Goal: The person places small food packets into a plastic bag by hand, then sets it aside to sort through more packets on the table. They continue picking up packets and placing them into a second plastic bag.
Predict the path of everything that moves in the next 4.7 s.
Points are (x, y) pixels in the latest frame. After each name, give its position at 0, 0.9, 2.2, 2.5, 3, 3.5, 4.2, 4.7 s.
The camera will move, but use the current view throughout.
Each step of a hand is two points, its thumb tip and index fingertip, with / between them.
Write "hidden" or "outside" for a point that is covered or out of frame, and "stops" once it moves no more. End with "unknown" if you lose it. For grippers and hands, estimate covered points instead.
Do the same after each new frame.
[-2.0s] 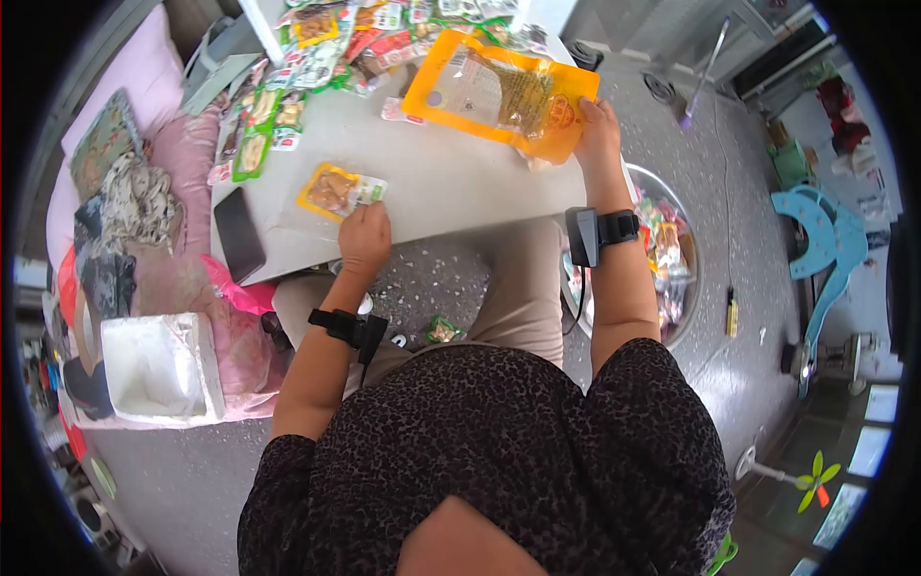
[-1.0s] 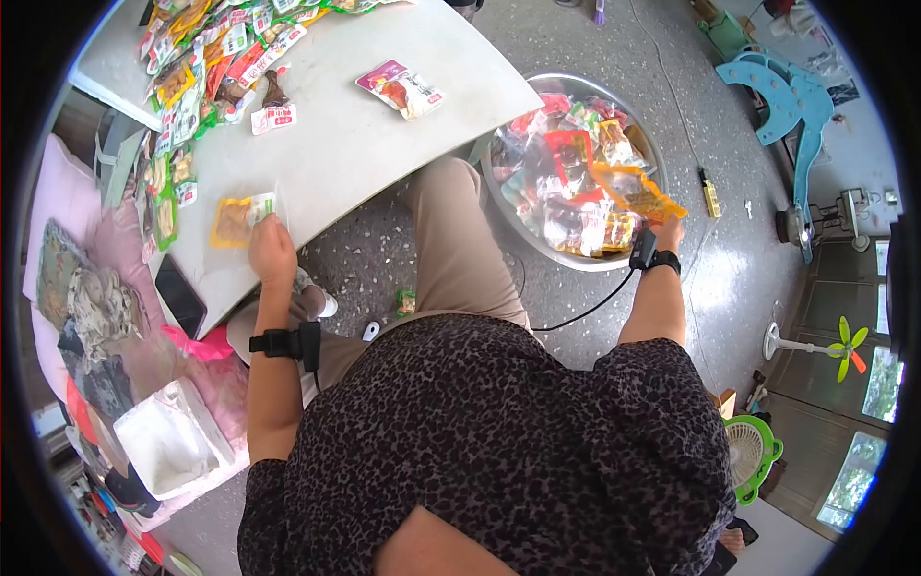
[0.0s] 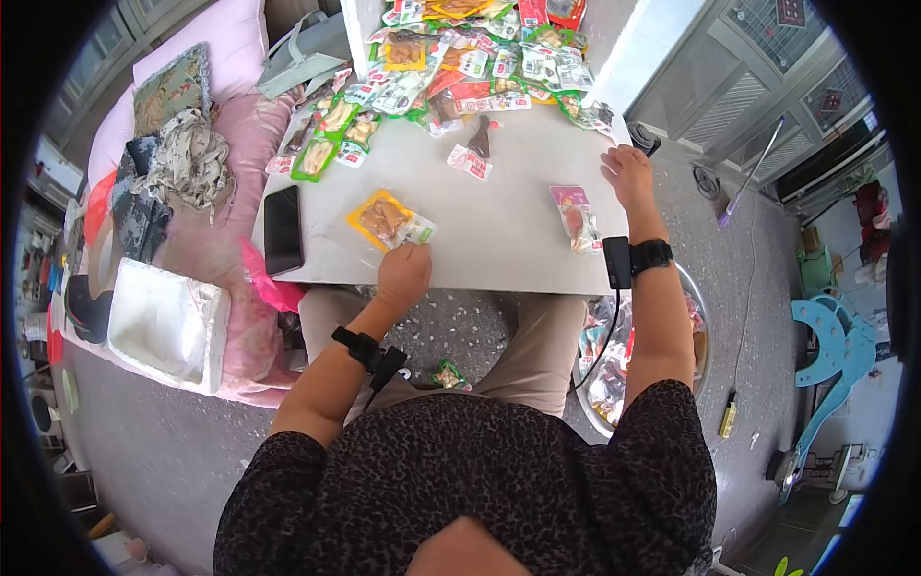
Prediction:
yellow snack packet: (404, 52) (404, 52) (404, 52) (404, 52) (404, 52) (404, 52) (399, 67) (491, 160)
red snack packet: (469, 98) (462, 102) (510, 175) stops
small green-edged snack packet: hidden hidden (532, 184) (539, 172) hidden hidden (504, 131) (504, 131)
right hand: (619, 151)/(616, 146) (517, 104)/(517, 102) (545, 201)/(545, 201) (555, 186)/(565, 187) (492, 109)/(501, 104) (417, 75)/(419, 79) (412, 71)/(416, 79) (508, 141)/(509, 140)

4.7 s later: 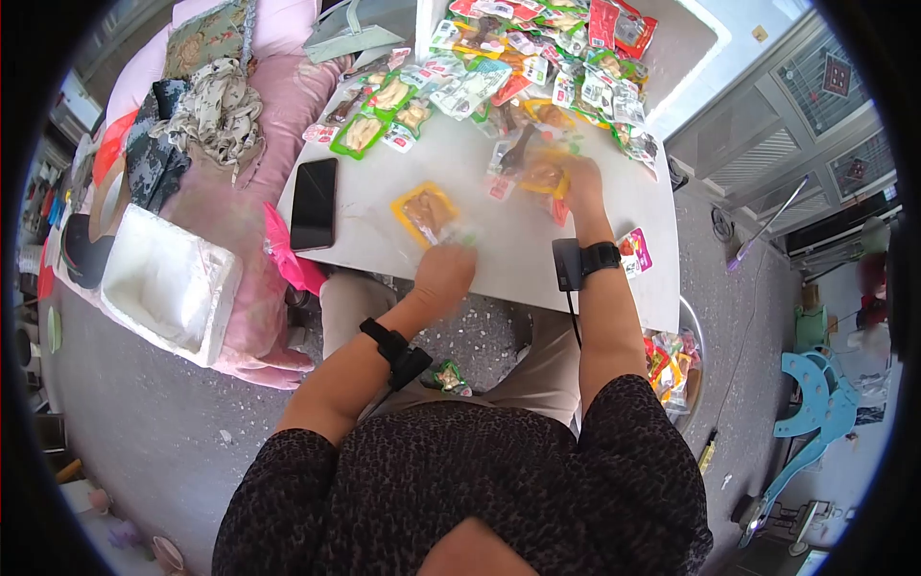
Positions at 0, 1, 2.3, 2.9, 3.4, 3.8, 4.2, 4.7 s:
clear plastic bag with yellow packets: (432, 217) (449, 248) (442, 236) (435, 241) (432, 250) (418, 242) (420, 230) (420, 229)
yellow snack packet: (544, 173) (555, 297) (549, 303) (510, 299) (435, 244) (402, 246) (405, 234) (405, 232)
left hand: (468, 265)/(467, 264) (523, 284)/(514, 245) (474, 293)/(464, 276) (471, 274)/(466, 269) (476, 287)/(470, 284) (469, 281)/(464, 281) (469, 279)/(466, 276) (467, 281)/(467, 275)
right hand: (563, 157)/(564, 157) (582, 256)/(584, 257) (568, 310)/(566, 295) (528, 295)/(525, 279) (489, 274)/(488, 273) (474, 272)/(467, 270) (519, 97)/(515, 97) (476, 69)/(479, 71)

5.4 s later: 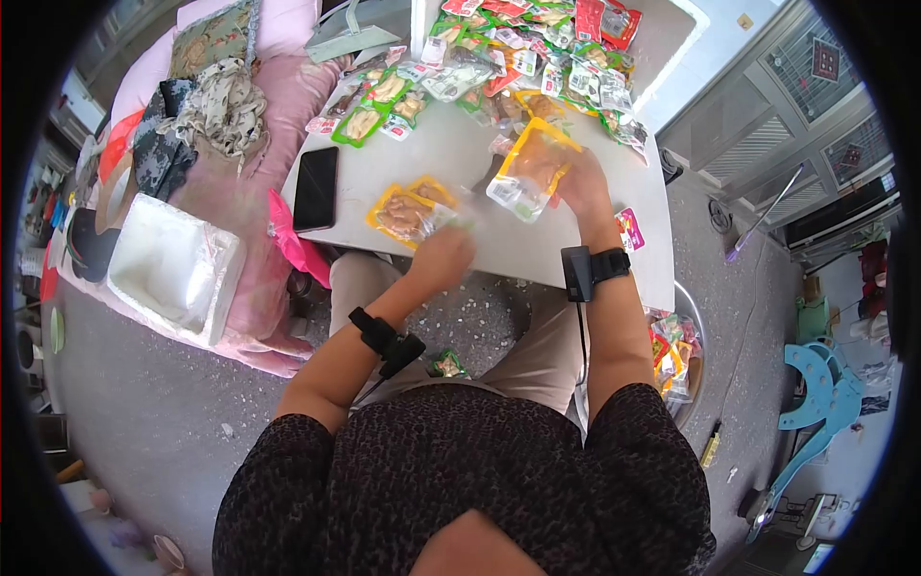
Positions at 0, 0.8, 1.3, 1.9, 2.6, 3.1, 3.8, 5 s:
clear plastic bag with yellow packets: (417, 213) (415, 229) (424, 227) (422, 224) (427, 229) (424, 225) (427, 228) (527, 337)
yellow snack packet: (534, 167) (498, 268) (554, 275) (515, 267) (453, 223) (432, 223) hidden hidden
left hand: (472, 246)/(467, 242) (495, 258)/(505, 239) (492, 279)/(484, 262) (474, 252)/(469, 252) (484, 269)/(477, 267) (471, 293)/(476, 276) (428, 195)/(433, 189) (503, 292)/(508, 288)
right hand: (567, 152)/(561, 143) (562, 286)/(531, 267) (575, 284)/(573, 274) (542, 268)/(530, 251) (492, 249)/(490, 240) (503, 242)/(502, 236) (517, 209)/(532, 175) (552, 340)/(555, 317)

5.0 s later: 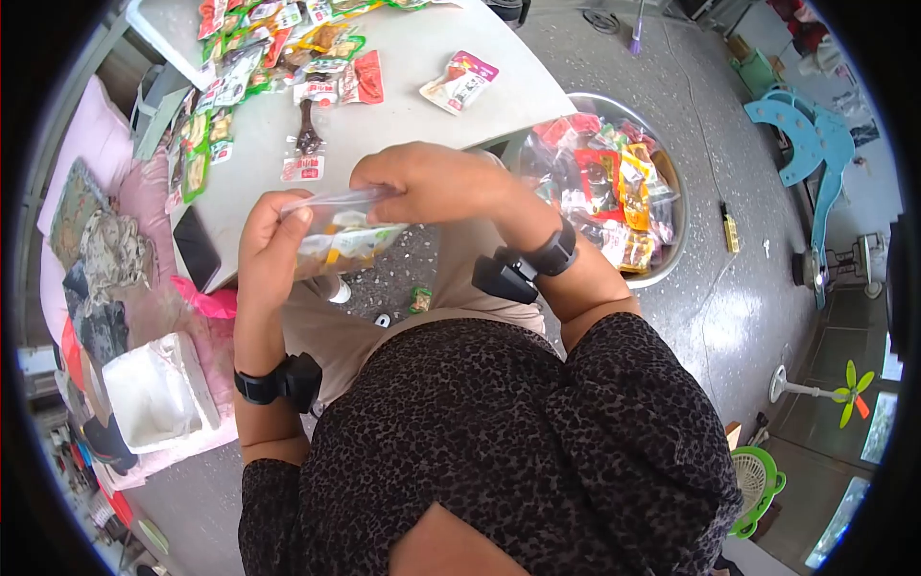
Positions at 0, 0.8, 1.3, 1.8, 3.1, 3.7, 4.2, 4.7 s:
clear plastic bag with yellow packets: (343, 233) (611, 208) (629, 115) (597, 109) hidden hidden hidden hidden
green packet of pale snacks: (196, 176) (196, 176) (196, 176) (196, 176) (196, 176) (238, 168) (260, 175) (260, 175)
green packet of pale snacks: (193, 134) (193, 134) (193, 134) (193, 134) (193, 134) (234, 127) (285, 118) (285, 118)
dark meat packet with red label: hidden hidden hidden hidden hidden (221, 153) (255, 170) (255, 170)
small green snack packet: (218, 130) (218, 130) (218, 130) (218, 130) (218, 130) (218, 130) (240, 116) (260, 126)
dark meat packet with red label: hidden hidden hidden hidden (159, 122) (159, 122) (159, 122) (186, 119)
left hand: (301, 211)/(307, 203) (382, 252)/(383, 255) (364, 268)/(364, 270) (362, 266)/(364, 268) (183, 130)/(178, 131) (225, 115)/(225, 130) (206, 106)/(206, 111) (191, 99)/(190, 108)
right hand: (376, 217)/(368, 193) (624, 194)/(623, 194) (631, 109)/(632, 109) (539, 147)/(540, 146) (403, 141)/(395, 127) stops

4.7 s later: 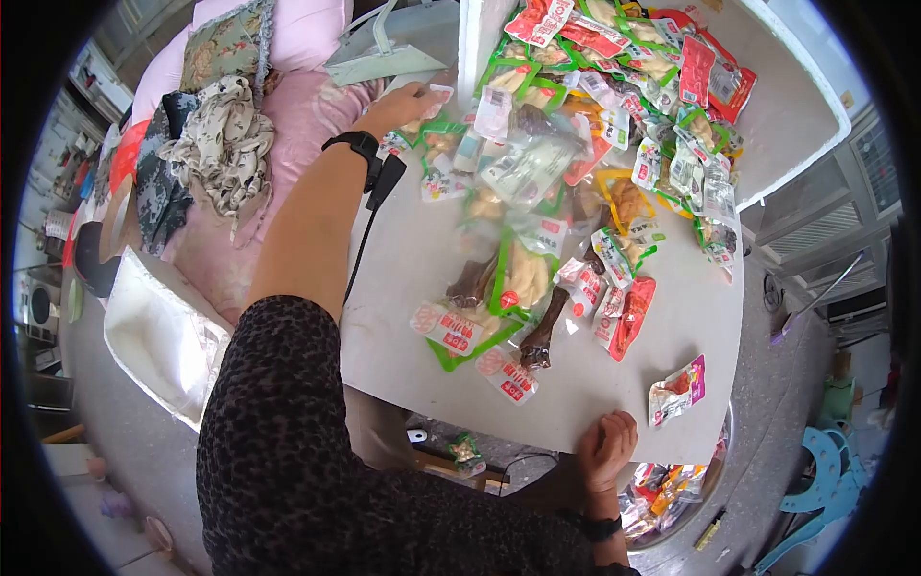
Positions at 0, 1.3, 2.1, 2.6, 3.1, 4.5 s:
dark meat packet with red label: (417, 115) (405, 202) stops
clear plastic bag: hidden hidden (193, 356) (194, 351) (182, 384) (445, 464)
left hand: (442, 96)/(428, 96) (203, 305)/(213, 281) (183, 368)/(181, 362) (180, 365)/(179, 359) (146, 372)/(149, 366) (503, 502)/(490, 486)
right hand: (602, 426)/(606, 421) (598, 432)/(602, 426) (597, 428)/(601, 423) (597, 428)/(601, 421) (597, 427)/(602, 419) (514, 484)/(507, 481)

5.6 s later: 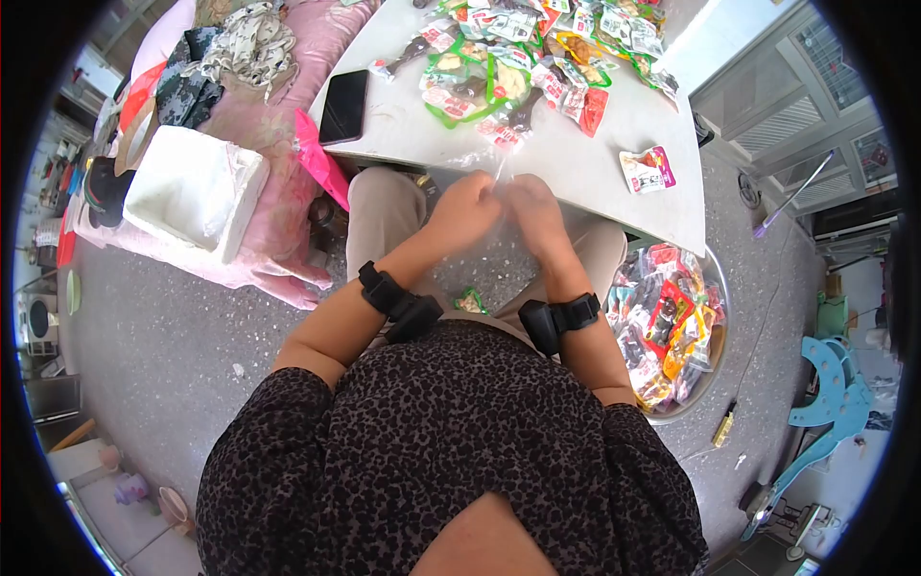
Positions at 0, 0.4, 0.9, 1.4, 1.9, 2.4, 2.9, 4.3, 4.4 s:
clear plastic bag: (478, 180) (472, 188) (386, 103) (403, 144) (402, 146) (410, 145) (411, 147) (441, 179) (437, 175)
dark drumstick packet: (518, 118) (518, 118) (523, 108) (526, 119) (532, 112) (571, 146) (567, 156) (461, 165) (453, 166)
left hand: (495, 205)/(490, 189) (456, 184)/(456, 174) (421, 134)/(420, 117) (462, 162)/(460, 157) (463, 159)/(461, 154) (475, 163)/(473, 147) (477, 163)/(475, 154) (512, 187)/(508, 184) (508, 189)/(504, 188)
right hand: (508, 191)/(503, 191) (496, 187)/(492, 186) (489, 139)/(510, 113) (519, 149)/(520, 137) (526, 131)/(529, 126) (595, 165)/(598, 151) (601, 166)/(598, 154) (520, 180)/(511, 178) (515, 187)/(505, 188)

